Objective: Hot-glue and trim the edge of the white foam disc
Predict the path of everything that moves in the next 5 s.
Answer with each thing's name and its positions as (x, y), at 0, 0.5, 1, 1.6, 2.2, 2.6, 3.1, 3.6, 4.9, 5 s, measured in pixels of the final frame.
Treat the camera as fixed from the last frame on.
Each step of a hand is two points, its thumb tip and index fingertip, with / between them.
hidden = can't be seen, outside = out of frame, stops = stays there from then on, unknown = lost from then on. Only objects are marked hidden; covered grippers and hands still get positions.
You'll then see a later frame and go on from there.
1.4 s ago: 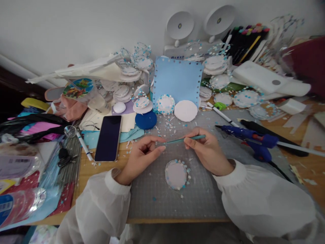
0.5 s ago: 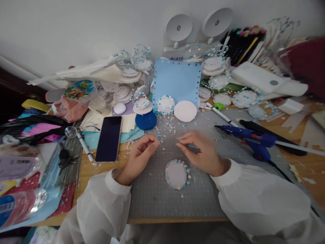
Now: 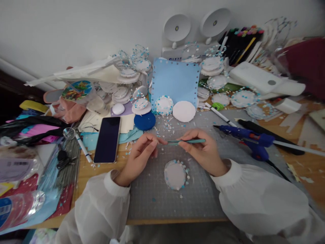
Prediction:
teal tweezers: (188, 142) (191, 135) (190, 140) (189, 144) (189, 143) (188, 144) (187, 144) (190, 140) (163, 168) (160, 160)
left hand: (156, 141)/(157, 145) (160, 142)/(159, 146) (164, 149)/(164, 151) (167, 156)/(167, 160) (167, 157)/(168, 157) (166, 154)/(167, 156) (165, 154)/(167, 156) (155, 144)/(153, 165) (152, 147)/(166, 152) (148, 147)/(163, 147)
right hand: (180, 142)/(184, 141) (189, 134)/(193, 133) (188, 140)/(191, 138) (187, 143)/(191, 142) (188, 140)/(194, 140) (188, 142)/(192, 141) (187, 141)/(192, 140) (190, 137)/(196, 136) (177, 201)/(168, 204) (186, 223)/(173, 224)

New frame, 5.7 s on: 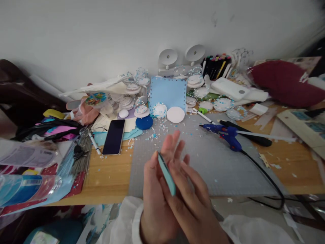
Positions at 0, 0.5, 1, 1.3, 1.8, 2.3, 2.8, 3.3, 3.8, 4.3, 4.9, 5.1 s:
teal tweezers: (166, 174) (136, 166) (145, 162) (152, 152) (153, 150) (153, 151) (153, 152) (153, 154) stops
blue hot glue gun: (224, 131) (224, 131) (227, 127) (213, 120) (193, 128) (192, 131) stops
left hand: (157, 154)/(172, 138) (135, 150)/(143, 165) (152, 146)/(151, 164) (159, 139)/(153, 154) (161, 142)/(151, 157) (161, 144)/(151, 158) (162, 146)/(152, 159) (162, 147)/(154, 160) stops
right hand: (168, 214)/(157, 181) (230, 155)/(240, 148) (223, 136)/(226, 134) (199, 130)/(211, 131) (189, 135)/(194, 137) (188, 136)/(193, 139) (187, 137)/(194, 141) stops

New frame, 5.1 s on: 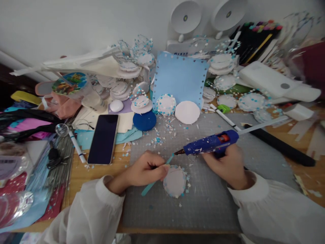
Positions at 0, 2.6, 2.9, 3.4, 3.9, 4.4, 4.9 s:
teal tweezers: (158, 174) (222, 139) (214, 141) (213, 153) (206, 158) (208, 164) (213, 171)
blue hot glue gun: (213, 143) (250, 134) stops
white foam disc with blue and white confetti trim: (175, 182) (175, 182) (175, 182) (178, 177) stops
left hand: (169, 166)/(159, 182) (166, 155)/(168, 163) (170, 167)/(168, 172) (175, 177)/(174, 178) (177, 182)/(174, 177) (178, 182)/(174, 177) (177, 179)/(170, 179)
right hand: (204, 148)/(214, 155) (210, 136)/(215, 136) (210, 138)/(214, 139) (206, 154)/(211, 153) (199, 158)/(204, 157) (198, 167)/(200, 164) (198, 172)/(200, 167)

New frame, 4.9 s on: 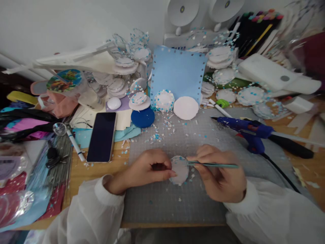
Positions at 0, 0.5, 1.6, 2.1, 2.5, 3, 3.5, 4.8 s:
teal tweezers: (211, 165) (214, 159) (203, 154) (197, 151) (195, 150) (191, 149) (191, 147) (222, 127)
white foam disc with blue and white confetti trim: (178, 170) (175, 172) (174, 174) (173, 175) (172, 174) (172, 174) (171, 176) (162, 176)
left hand: (176, 174)/(169, 175) (171, 170)/(161, 176) (172, 173)/(160, 178) (171, 172)/(158, 178) (171, 173)/(157, 179) (171, 172)/(155, 177) (170, 170)/(158, 177) (156, 161)/(142, 170)
right hand: (197, 166)/(198, 162) (203, 161)/(207, 158) (196, 155)/(198, 152) (193, 149)/(195, 148) (191, 149)/(191, 148) (189, 146)/(191, 147) (192, 141)/(192, 141) (213, 127)/(218, 125)

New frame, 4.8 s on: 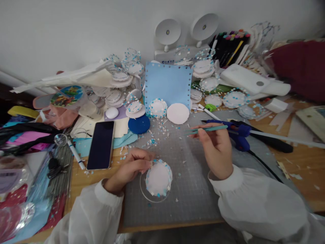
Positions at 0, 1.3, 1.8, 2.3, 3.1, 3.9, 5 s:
teal tweezers: (207, 130) (207, 131) (204, 132) (206, 130) (206, 133) (193, 133) (196, 132)
white foam disc with blue and white confetti trim: (159, 179) (161, 177) (161, 178) (161, 177) (162, 179) (171, 174) (171, 174)
left hand: (152, 165)/(140, 174) (155, 165)/(142, 174) (155, 165)/(143, 174) (155, 165)/(143, 174) (156, 165)/(144, 175) (162, 156)/(158, 172) (157, 149)/(159, 166)
right hand: (200, 131)/(204, 128) (198, 132)/(202, 130) (196, 133)/(200, 131) (198, 132)/(202, 130) (196, 133)/(201, 131) (186, 132)/(187, 131) (189, 131)/(193, 133)

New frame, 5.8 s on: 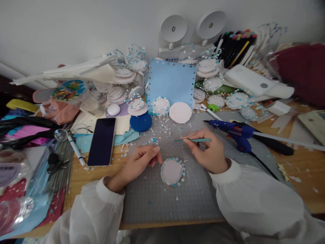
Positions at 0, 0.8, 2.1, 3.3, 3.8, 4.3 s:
teal tweezers: (193, 140) (185, 146) (188, 146) (188, 145) (191, 159) (196, 180)
white foam disc with blue and white confetti trim: (172, 171) (172, 171) (172, 171) (172, 171) (174, 174) (170, 178)
left hand: (159, 148)/(161, 164) (165, 155)/(165, 159) (166, 156)/(165, 159) (166, 156)/(166, 158) (170, 170)/(169, 171) (166, 166)/(168, 174)

